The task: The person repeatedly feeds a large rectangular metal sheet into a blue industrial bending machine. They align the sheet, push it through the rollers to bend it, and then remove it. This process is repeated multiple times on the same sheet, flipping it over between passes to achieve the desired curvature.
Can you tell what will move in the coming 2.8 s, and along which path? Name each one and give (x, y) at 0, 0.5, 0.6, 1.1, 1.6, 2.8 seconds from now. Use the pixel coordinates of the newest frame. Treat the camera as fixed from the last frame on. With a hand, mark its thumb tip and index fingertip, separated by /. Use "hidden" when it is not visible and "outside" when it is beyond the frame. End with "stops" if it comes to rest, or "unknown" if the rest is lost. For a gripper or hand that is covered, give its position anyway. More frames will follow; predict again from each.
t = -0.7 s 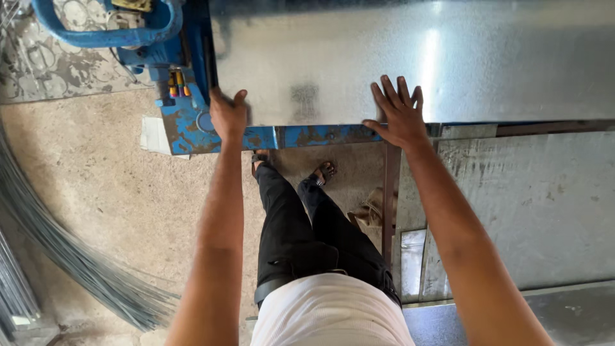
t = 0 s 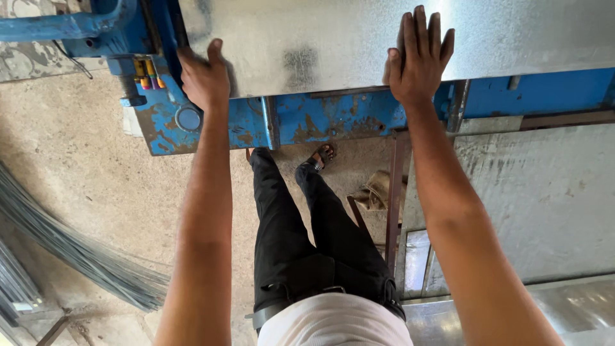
large rectangular galvanized metal sheet: (399, 40) (380, 46) (376, 46) (373, 37) (374, 41) (403, 25)
left hand: (219, 40)/(183, 46) (199, 37)/(183, 53) (194, 40)/(171, 49) (192, 26)/(178, 34) (192, 42)/(178, 49) (197, 31)/(185, 39)
right hand: (396, 49)/(409, 15) (389, 53)/(402, 26) (390, 53)/(402, 27) (384, 34)/(404, 1) (388, 49)/(407, 17) (395, 63)/(413, 29)

